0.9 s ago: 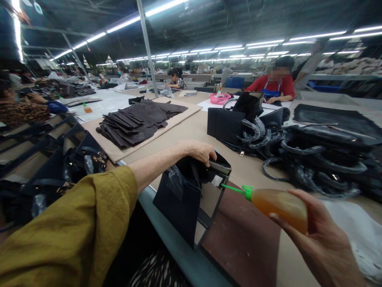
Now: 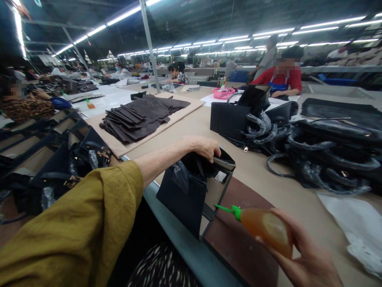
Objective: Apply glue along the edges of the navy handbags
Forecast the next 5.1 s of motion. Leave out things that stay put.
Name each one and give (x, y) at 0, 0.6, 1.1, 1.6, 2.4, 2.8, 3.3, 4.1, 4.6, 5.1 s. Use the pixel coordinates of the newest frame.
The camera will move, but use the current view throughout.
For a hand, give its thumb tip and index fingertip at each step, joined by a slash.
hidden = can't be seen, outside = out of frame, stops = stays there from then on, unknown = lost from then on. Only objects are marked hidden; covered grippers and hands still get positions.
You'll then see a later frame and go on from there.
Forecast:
navy handbag with wrapped handles: (195, 188) (195, 190) (196, 188) (191, 174) (189, 197) (189, 203) (187, 207) (187, 214) (185, 218) (184, 218)
glue bottle with green nozzle: (264, 227) (275, 217) (257, 237) (284, 238) (254, 201) (250, 202) (251, 213) (251, 216) (251, 221) (252, 228)
left hand: (210, 161)/(215, 161) (210, 162)/(215, 162) (210, 162)/(216, 163) (199, 153)/(207, 150) (202, 175)/(204, 171) (198, 179)/(206, 173) (194, 182)/(203, 177) (195, 193)/(200, 185) (193, 199)/(197, 193) (192, 198)/(196, 193)
right hand: (262, 237)/(272, 212) (270, 229)/(284, 204) (255, 246)/(263, 224) (292, 233)/(278, 219) (253, 199)/(262, 191) (249, 201)/(257, 192) (248, 214)/(256, 202) (248, 214)/(257, 204) (247, 221)/(256, 210) (249, 224)/(256, 213)

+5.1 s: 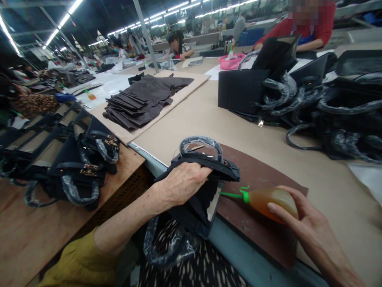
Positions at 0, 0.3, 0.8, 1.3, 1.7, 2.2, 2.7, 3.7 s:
navy handbag with wrapped handles: (197, 198) (196, 197) (196, 196) (196, 195) (196, 195) (195, 195) (194, 194) (190, 187)
glue bottle with green nozzle: (272, 205) (271, 214) (272, 228) (274, 241) (277, 244) (275, 246) (271, 230) (265, 202)
left hand: (203, 178)/(207, 174) (204, 179)/(207, 174) (203, 179)/(208, 172) (204, 179)/(208, 171) (204, 178)/(209, 171) (203, 178)/(209, 170) (205, 177)/(210, 170) (206, 163)/(214, 157)
right hand: (269, 202)/(275, 190) (269, 214)/(273, 200) (268, 225)/(270, 208) (272, 242)/(271, 219) (276, 237)/(274, 223) (278, 237)/(271, 229) unknown

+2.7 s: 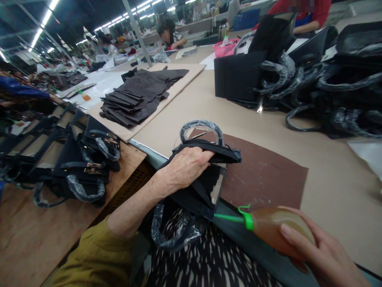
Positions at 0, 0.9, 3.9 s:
navy handbag with wrapped handles: (197, 179) (192, 173) (207, 153)
glue bottle with green nozzle: (273, 207) (266, 183) (298, 72)
left hand: (206, 164)/(211, 157) (207, 150)/(214, 144) unknown

